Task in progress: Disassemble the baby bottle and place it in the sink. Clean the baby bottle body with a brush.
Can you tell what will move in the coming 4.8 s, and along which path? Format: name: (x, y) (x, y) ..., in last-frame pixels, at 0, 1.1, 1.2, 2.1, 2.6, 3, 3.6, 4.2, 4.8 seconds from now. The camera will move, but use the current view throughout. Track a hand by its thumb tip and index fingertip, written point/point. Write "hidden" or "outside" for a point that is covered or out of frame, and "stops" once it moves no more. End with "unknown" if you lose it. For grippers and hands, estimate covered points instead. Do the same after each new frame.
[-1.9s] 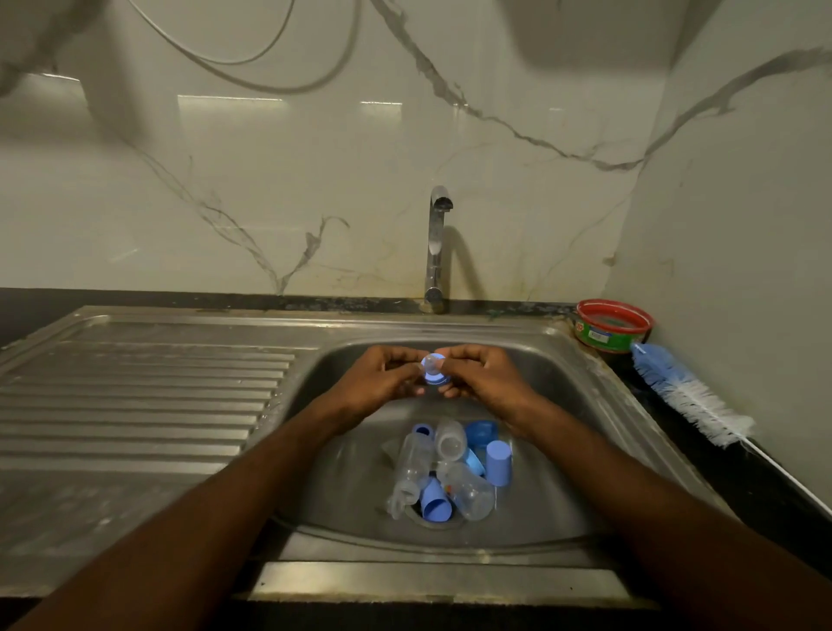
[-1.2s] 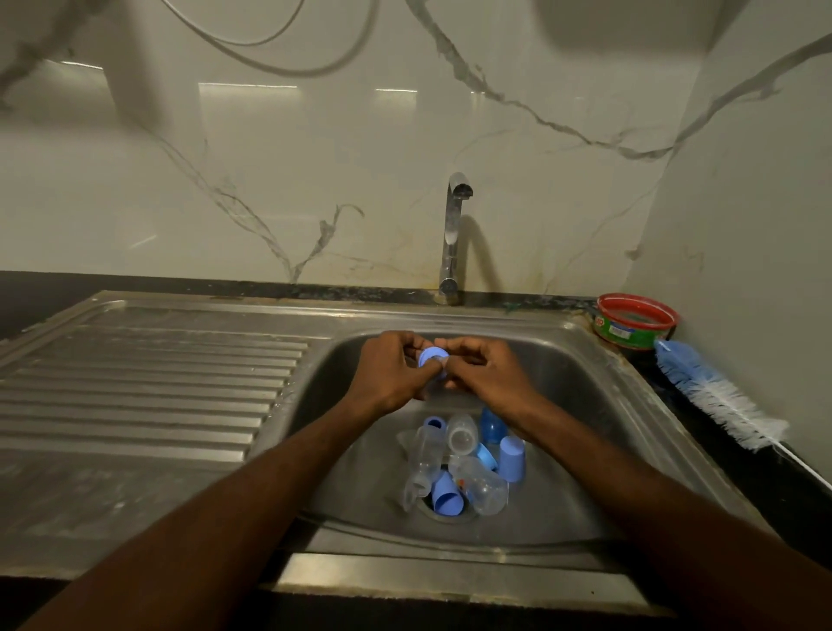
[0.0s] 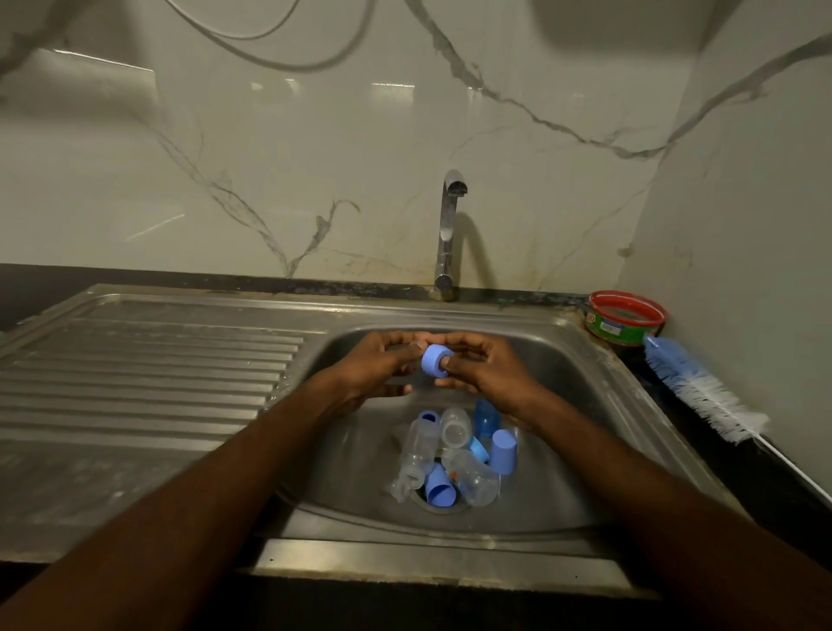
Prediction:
blue bottle collar ring: (437, 360) (443, 499) stops
small clear baby bottle body: (455, 428) (455, 428) (455, 428) (455, 428) (455, 428) (455, 428) (455, 428) (461, 397) (451, 313)
blue and white bottle brush: (751, 431) (751, 431) (751, 431) (751, 431) (751, 431) (780, 451) (732, 418) (655, 428) (640, 367)
chrome tap lever: (443, 284) (443, 284) (443, 284) (446, 272) (431, 280) (424, 282) stops
left hand: (424, 344)/(431, 341) (414, 405)/(411, 400) (406, 425)/(406, 421) (435, 301)/(459, 263) (457, 326)/(440, 289) (458, 406)/(448, 401) (445, 393)/(437, 398) (472, 396)/(453, 386) (466, 329)/(442, 289)
right hand: (441, 361)/(437, 343) (470, 385)/(473, 394) (480, 397)/(487, 403) (478, 391)/(486, 388) (495, 383)/(503, 381) (675, 366)/(681, 351) (658, 348)/(669, 336) (566, 399)/(588, 343) (578, 318)/(582, 311)

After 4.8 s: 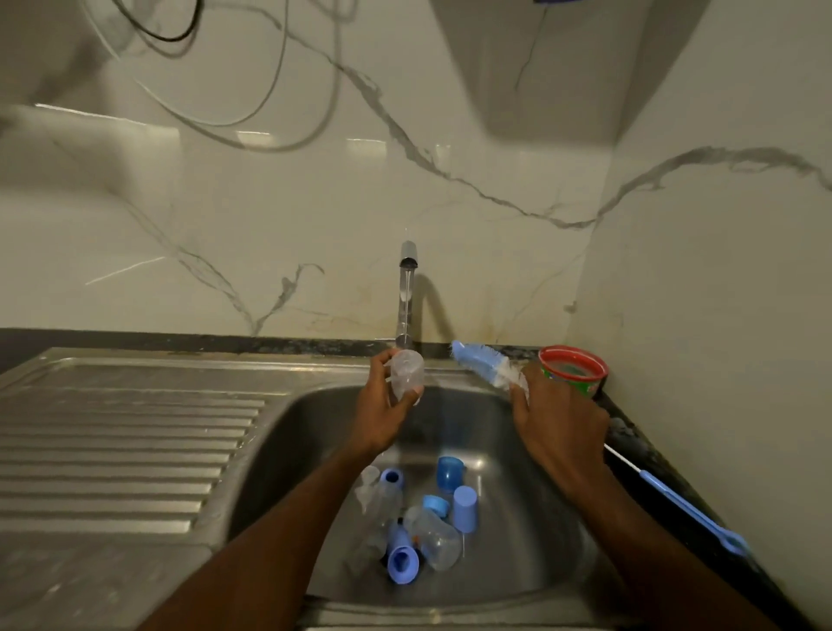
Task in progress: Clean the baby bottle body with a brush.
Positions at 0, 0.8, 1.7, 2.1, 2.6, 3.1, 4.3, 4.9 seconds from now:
small clear baby bottle body: (407, 375) (419, 381) (398, 393) (398, 389) (392, 380) (410, 393) (399, 386) (421, 398)
blue and white bottle brush: (576, 427) (563, 429) (529, 406) (518, 409) (514, 410) (498, 414) (505, 416) (505, 415)
left hand: (421, 390)/(398, 352) (427, 409)/(418, 360) (408, 397)/(394, 380) (410, 394)/(398, 372) (404, 386)/(389, 365) (428, 400)/(418, 377) (414, 387)/(395, 360) (432, 408)/(420, 373)
right hand: (521, 380)/(526, 372) (509, 390)/(519, 376) (491, 378)/(501, 362) (479, 387)/(493, 372) (476, 390)/(483, 372) (465, 388)/(469, 370) (470, 390)/(473, 373) (470, 389)/(477, 367)

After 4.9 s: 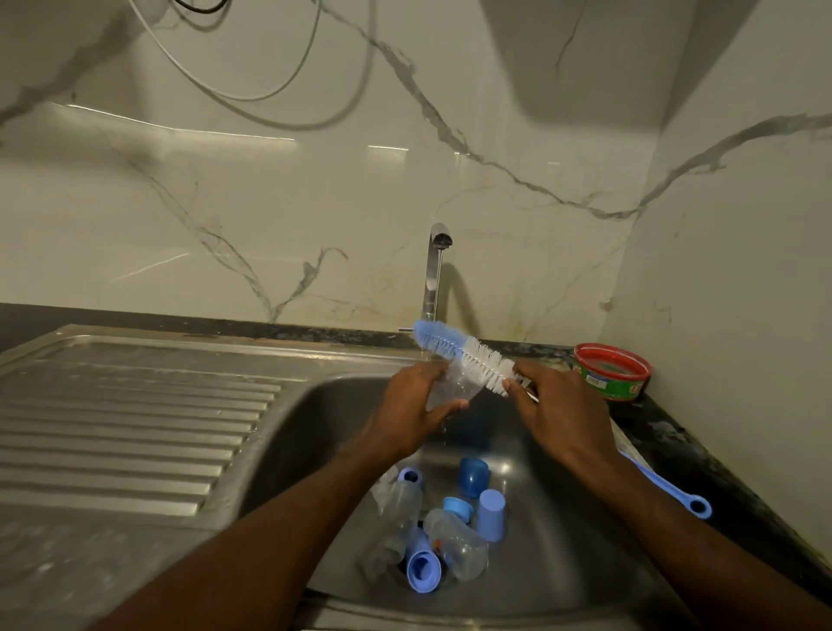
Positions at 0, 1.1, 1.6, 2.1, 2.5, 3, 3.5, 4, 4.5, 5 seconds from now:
small clear baby bottle body: (451, 386) (432, 382) (457, 391) (450, 388) (444, 384) (437, 369) (424, 358) (423, 373) (425, 380) (423, 358)
blue and white bottle brush: (546, 407) (542, 409) (537, 401) (543, 404) (535, 401) (535, 389) (513, 417) (523, 406) (533, 413) (509, 418)
left hand: (463, 398)/(449, 361) (446, 379)/(435, 355) (467, 401)/(458, 365) (460, 386)/(454, 369) (448, 385)/(448, 364) (441, 372)/(440, 362) (414, 368)/(407, 358) (421, 377)/(415, 363) (431, 381)/(423, 363) (413, 369)/(405, 361)
right hand: (506, 379)/(512, 357) (502, 383)/(506, 366) (502, 376)/(507, 357) (507, 375)/(513, 357) (502, 376)/(503, 367) (504, 365)/(506, 352) (482, 398)/(481, 396) (492, 387)/(491, 375) (497, 388)/(497, 377) (477, 401)/(476, 389)

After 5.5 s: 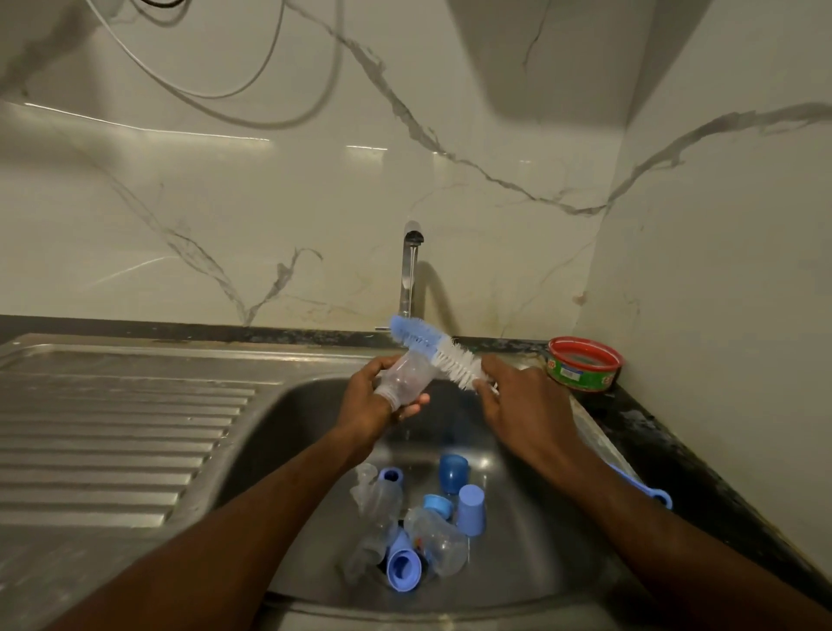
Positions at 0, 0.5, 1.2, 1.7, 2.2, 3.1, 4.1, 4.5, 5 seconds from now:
small clear baby bottle body: (406, 379) (394, 355) (394, 378) (395, 360) (401, 376) (401, 376) (396, 375) (411, 372) (403, 362)
blue and white bottle brush: (514, 399) (482, 417) (496, 406) (501, 398) (515, 408) (517, 401) (509, 404) (524, 401) (491, 417)
left hand: (417, 385)/(411, 368) (385, 376)/(372, 365) (395, 376)/(385, 362) (396, 369)/(387, 364) (406, 376)/(399, 357) (401, 372)/(398, 361) (399, 375)/(399, 372) (409, 377)/(410, 362) (401, 380)/(396, 368)
right hand: (480, 375)/(480, 364) (452, 404)/(451, 394) (465, 398)/(471, 387) (471, 386)/(477, 396) (477, 388)/(483, 396) (483, 378)/(488, 377) (479, 376)/(488, 367) (490, 373)/(494, 369) (457, 399)/(460, 395)

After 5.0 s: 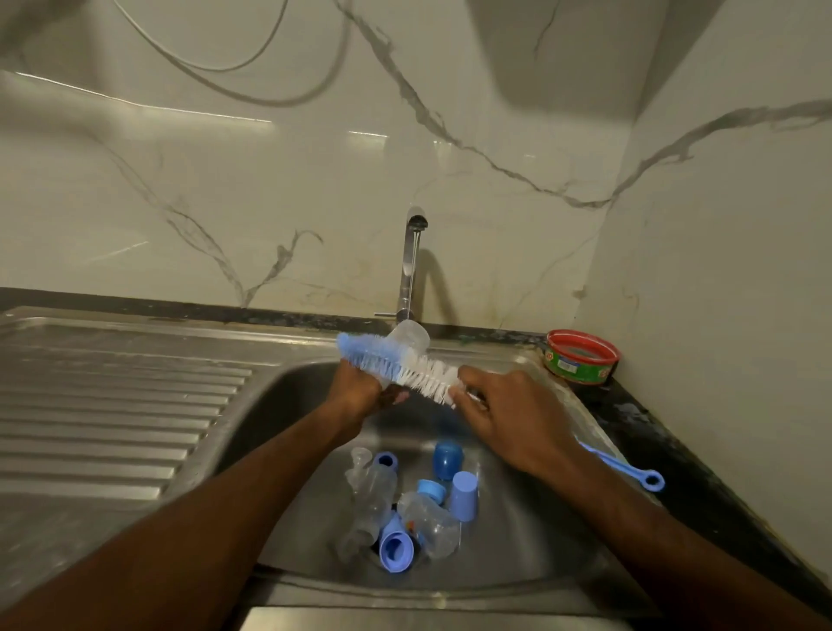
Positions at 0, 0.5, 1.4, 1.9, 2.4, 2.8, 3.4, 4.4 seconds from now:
small clear baby bottle body: (403, 347) (408, 361) (401, 354) (405, 362) (432, 352) (407, 395) (402, 379) (423, 376)
blue and white bottle brush: (489, 405) (517, 391) (508, 393) (513, 398) (525, 397) (558, 395) (529, 395) (503, 381)
left hand: (400, 365)/(396, 353) (400, 365)/(399, 349) (408, 354)/(414, 342) (405, 356)/(408, 347) (440, 380)/(431, 329) (416, 389)/(391, 398) (411, 394)/(390, 372) (433, 374)/(432, 361)
right hand: (456, 385)/(459, 382) (485, 360)/(488, 356) (479, 369)/(482, 367) (478, 370)/(483, 369) (490, 368)/(499, 365) (518, 360)/(530, 357) (486, 370)/(493, 365) (473, 372)/(473, 369)

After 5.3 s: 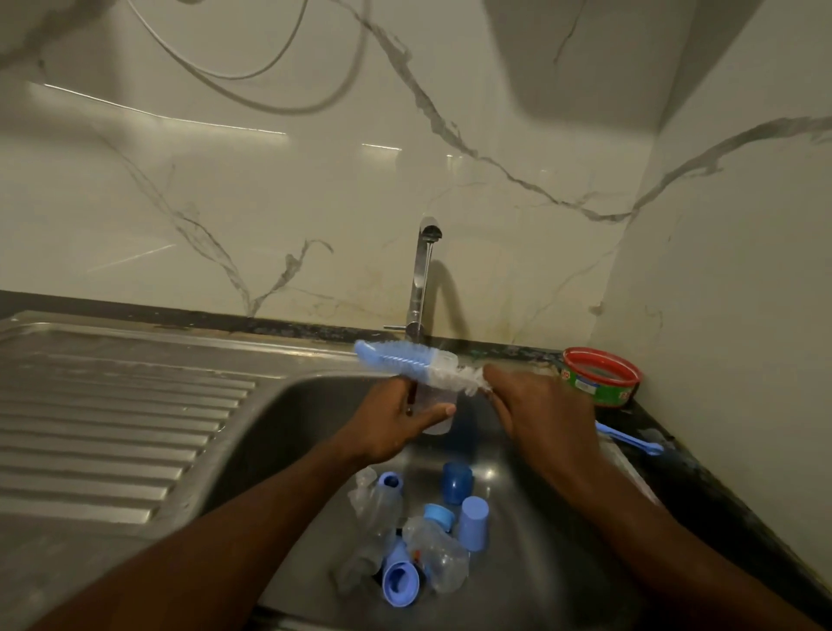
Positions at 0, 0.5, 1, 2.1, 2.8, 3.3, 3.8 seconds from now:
small clear baby bottle body: (435, 403) (447, 402) (429, 396) (417, 371) (444, 383) (444, 401) (426, 411)
blue and white bottle brush: (504, 392) (501, 385) (507, 384) (489, 440) (511, 421) (517, 402) (520, 400)
left hand: (448, 406)/(445, 380) (457, 401)/(455, 366) (453, 393)/(448, 367) (442, 385)/(415, 358) (468, 398)/(445, 362) (467, 426)/(464, 382) (439, 436)/(449, 404)
right hand: (479, 402)/(479, 383) (480, 389)/(476, 371) (472, 369)/(473, 366) (468, 399)/(458, 416) (483, 378)/(473, 396) (486, 373)/(497, 407) (494, 378)/(515, 412)

